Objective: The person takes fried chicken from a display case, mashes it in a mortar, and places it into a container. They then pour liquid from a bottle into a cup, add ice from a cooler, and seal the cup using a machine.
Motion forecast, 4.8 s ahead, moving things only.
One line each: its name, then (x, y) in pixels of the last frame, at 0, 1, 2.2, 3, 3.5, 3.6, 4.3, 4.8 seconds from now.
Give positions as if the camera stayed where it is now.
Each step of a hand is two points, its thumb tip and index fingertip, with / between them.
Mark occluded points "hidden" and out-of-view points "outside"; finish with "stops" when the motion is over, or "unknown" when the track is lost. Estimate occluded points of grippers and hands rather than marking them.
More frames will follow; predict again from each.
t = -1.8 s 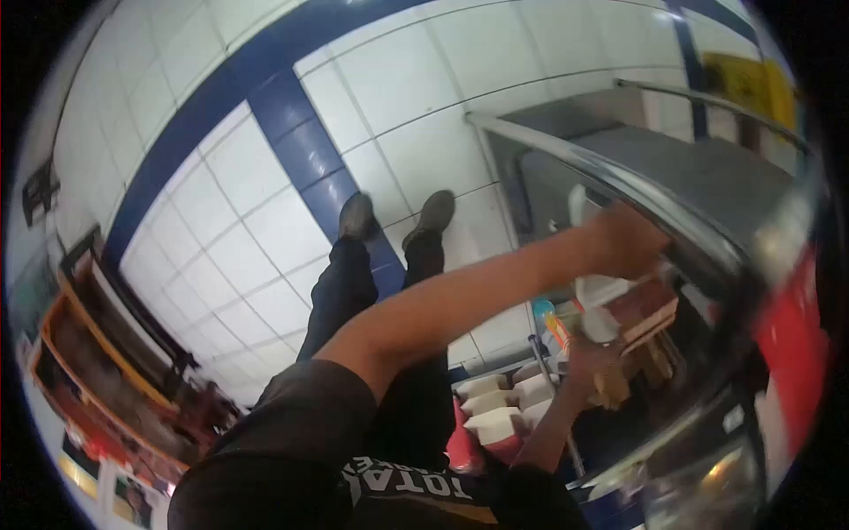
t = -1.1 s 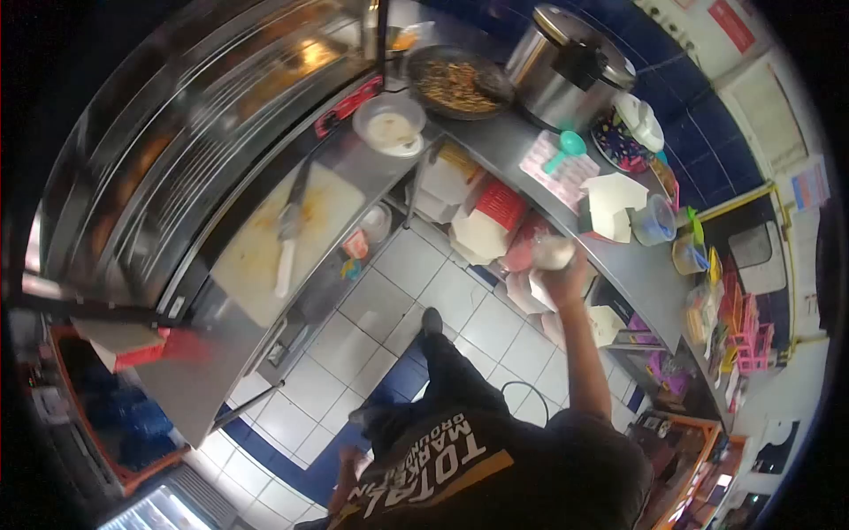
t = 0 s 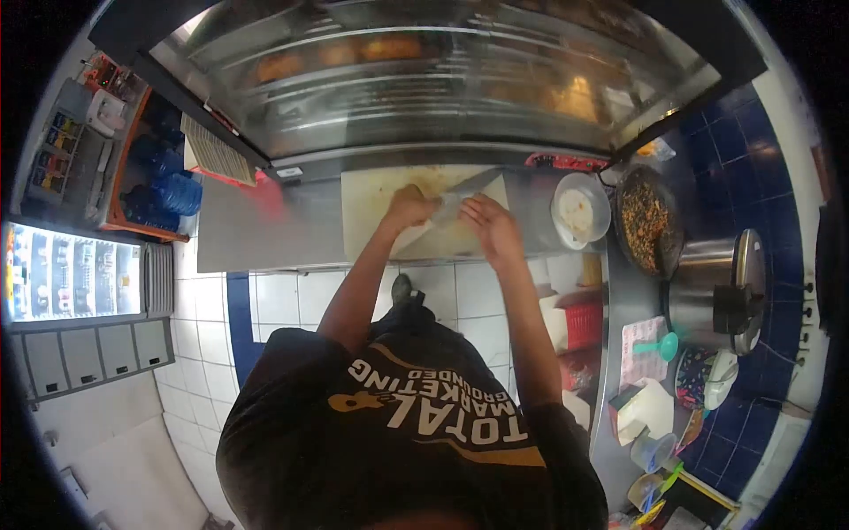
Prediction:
metal tray of fried chicken: (557, 99) (557, 99) (539, 92) (536, 117) stops
piece of fried chicken: hidden hidden hidden (596, 113) (654, 202) stops
stone pestle: (667, 252) (667, 252) (667, 252) (667, 252) (667, 252) (667, 252) (657, 211) (665, 202)
left hand: (435, 205)/(424, 211) (558, 254)/(556, 248) (485, 223)/(486, 221) (503, 232)/(503, 231) (537, 240)/(536, 241) (543, 242)/(541, 243) (550, 250)/(549, 252) (556, 248)/(554, 251)
right hand: (487, 207)/(475, 200) (572, 136)/(517, 123) (570, 114)/(571, 116) (592, 114)/(595, 114) (651, 210)/(663, 205) (656, 225)/(674, 222) (656, 202)/(661, 204) (662, 207)/(664, 210)

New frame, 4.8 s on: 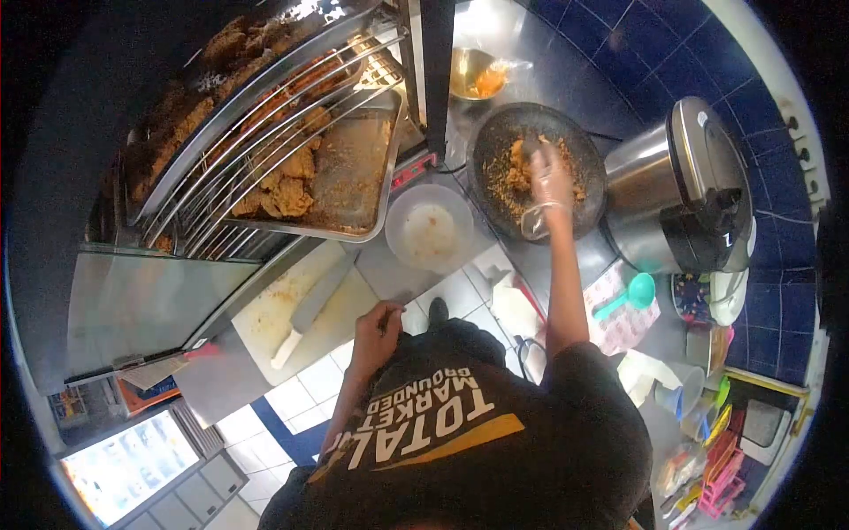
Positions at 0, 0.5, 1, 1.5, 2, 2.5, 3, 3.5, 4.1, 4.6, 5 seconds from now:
sliding glass display door: (153, 307) (153, 307) (153, 307) (153, 307) (153, 307) (153, 307) (153, 307) (153, 307) (146, 302) (143, 296) (175, 259)
metal tray of fried chicken: (322, 172) (322, 172) (320, 168) (322, 161) (314, 155) stops
piece of fried chicken: (520, 159) (520, 159) (529, 154) (534, 150) (628, 267) (637, 385) hidden hidden hidden hidden hidden
stone pestle: (535, 146) (558, 150) (569, 195) (569, 195) (569, 195) (569, 195) hidden hidden hidden hidden hidden
left hand: (397, 313)/(401, 312) (401, 310)/(404, 308) (321, 245)/(333, 235) (351, 183)/(365, 179) (428, 249)/(439, 247) (478, 308)/(485, 309) (359, 343)/(356, 345) (288, 353)/(279, 339) (155, 367)/(137, 372) (138, 362)/(121, 374) (155, 348)/(136, 347)
right hand: (535, 153)/(547, 147) (549, 153)/(564, 141) (507, 169)/(526, 140) (518, 146)/(525, 137) (648, 263)/(637, 244) (636, 373)/(642, 373) (393, 346)/(373, 345) (345, 316)/(336, 314) (214, 264)/(194, 245) (218, 243)/(206, 232) (386, 189)/(393, 172)

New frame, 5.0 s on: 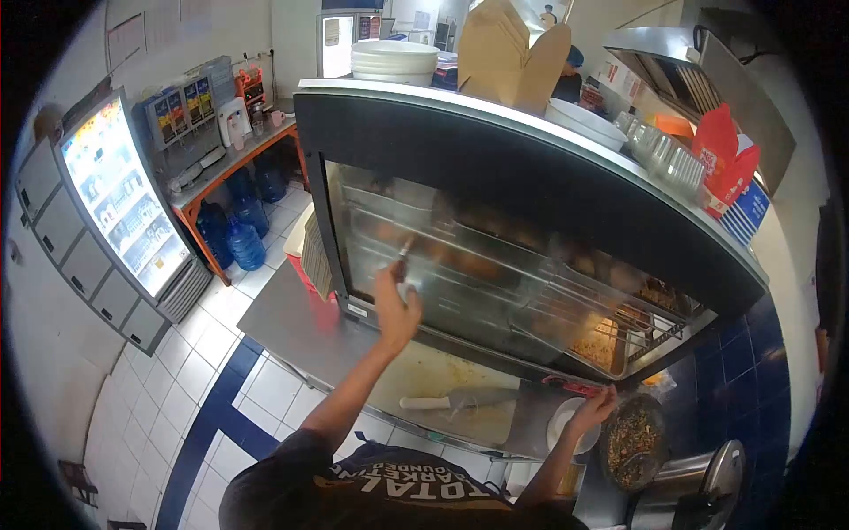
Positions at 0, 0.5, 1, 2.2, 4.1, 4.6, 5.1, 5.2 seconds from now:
sliding glass display door: (511, 291) (553, 306) hidden hidden hidden hidden hidden hidden
left hand: (409, 289)/(399, 265) (505, 344)/(519, 318) (250, 374)/(256, 353) (160, 189)/(161, 187) unknown
right hand: (603, 390)/(608, 385) (507, 400)/(506, 395) (255, 334)/(232, 340) (168, 158)/(169, 158) unknown

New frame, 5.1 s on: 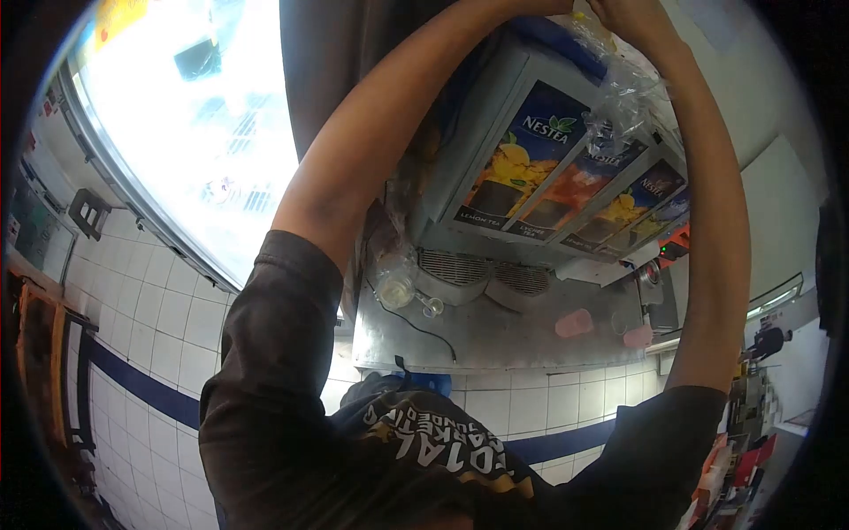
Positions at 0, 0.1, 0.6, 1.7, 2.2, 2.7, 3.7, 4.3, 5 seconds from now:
clear plastic cup: hidden hidden hidden hidden (628, 85) (717, 179) (405, 339) stops
clear plastic cup sleeve: (618, 99) (617, 98) (612, 25) (637, 67) (632, 61) (650, 136) hidden hidden hidden
glass fridge door: (192, 132) (192, 132) (192, 132) (192, 132) (192, 132) (192, 132) (192, 132) (214, 156) (204, 138)
green syrup bottle: (198, 60) (198, 60) (198, 60) (198, 60) (198, 60) (198, 60) (198, 60) (198, 60) (155, 43)
left hand: outside outside (575, 19)/outside (611, 30)/(618, 25) (616, 47)/(597, 36) (574, 120)/(567, 75) (147, 194)/(125, 194) (138, 198)/(131, 178) (106, 56)/(114, 42)
right hand: outside outside outside outside/(643, 4) outside (722, 169)/(713, 140) (420, 347)/(434, 349) (284, 400)/(301, 395) (125, 358)/(138, 351)

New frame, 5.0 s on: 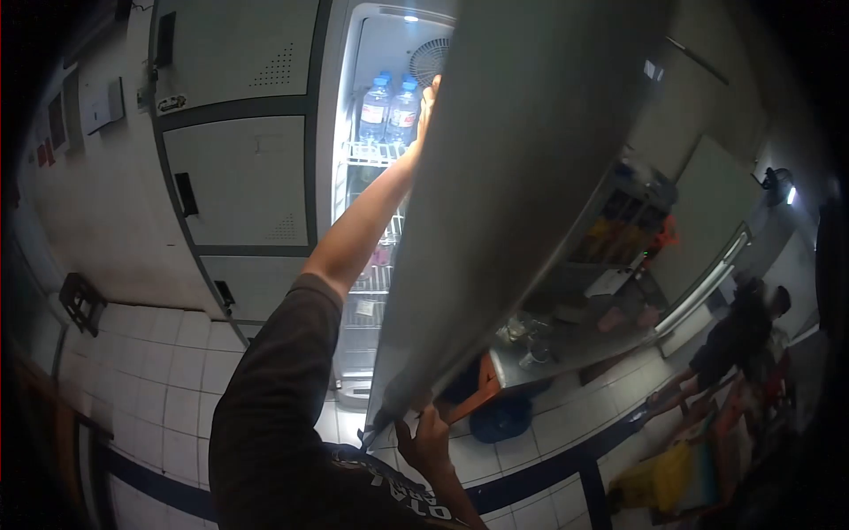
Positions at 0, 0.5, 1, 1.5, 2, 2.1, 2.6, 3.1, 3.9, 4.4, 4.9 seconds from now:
glass fridge door: (511, 212) (619, 264) (459, 218) (484, 259) stops
green syrup bottle: (455, 119) (449, 98) (219, 274) (367, 387) (501, 433) (520, 443) (549, 422) (531, 393) (495, 384) stops
white bottle cap: hidden (423, 15) (166, 190) (412, 357) (572, 416) (590, 423) (607, 391) (588, 359) (600, 350) (598, 356) (598, 356)
left hand: (476, 115)/(466, 103) (470, 101)/(420, 68) (233, 288)/(215, 233) (382, 404)/(382, 358) (515, 444)/(535, 415) (531, 452)/(553, 428) (563, 420)/(573, 397) (552, 389)/(551, 366) (527, 379)/(516, 360) stops
right hand: (392, 423)/(415, 405) (430, 433)/(426, 425) (346, 329)/(349, 322) (398, 348)/(419, 348) (567, 406)/(579, 413) (585, 413)/(597, 419) (605, 397)/(607, 389) (590, 364)/(585, 358) (599, 352)/(597, 346) (598, 358)/(596, 353) (597, 358)/(596, 354)

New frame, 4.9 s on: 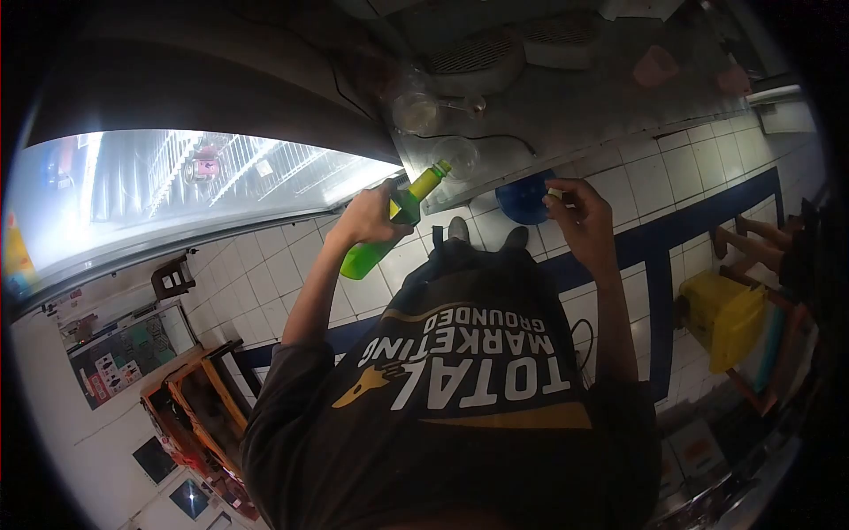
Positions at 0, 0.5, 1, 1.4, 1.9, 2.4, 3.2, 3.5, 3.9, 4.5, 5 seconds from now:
glass fridge door: (192, 185) (192, 185) (192, 185) (192, 185) (192, 185) (192, 185) (192, 185) (192, 185) (157, 149) (125, 129) (280, 196)
green syrup bottle: (391, 223) (395, 219) (414, 200) (421, 198) (419, 259) (352, 357) (231, 346) (206, 322) (176, 307) (91, 313) (44, 174)
white bottle cap: (553, 193) (549, 198) (503, 185) (448, 167) (426, 277) (338, 398) (209, 367) (187, 338) (162, 287) (67, 307) hidden
left hand: (407, 230)/(394, 195) (411, 227)/(399, 191) (428, 209)/(407, 173) (434, 217)/(411, 176) (416, 277)/(424, 234) (348, 370)/(359, 345) (237, 360)/(228, 334) (214, 335)/(199, 311) (185, 313)/(169, 298) (103, 320)/(81, 311) unknown
right hand: (548, 200)/(550, 184) (544, 203)/(544, 190) (500, 196)/(503, 177) (450, 187)/(447, 160) (417, 286)/(431, 266) (340, 408)/(350, 400) (205, 369)/(218, 370) (182, 334)/(185, 331) (134, 279)/(133, 272) (178, 341)/(170, 335) (241, 378)/(222, 367)

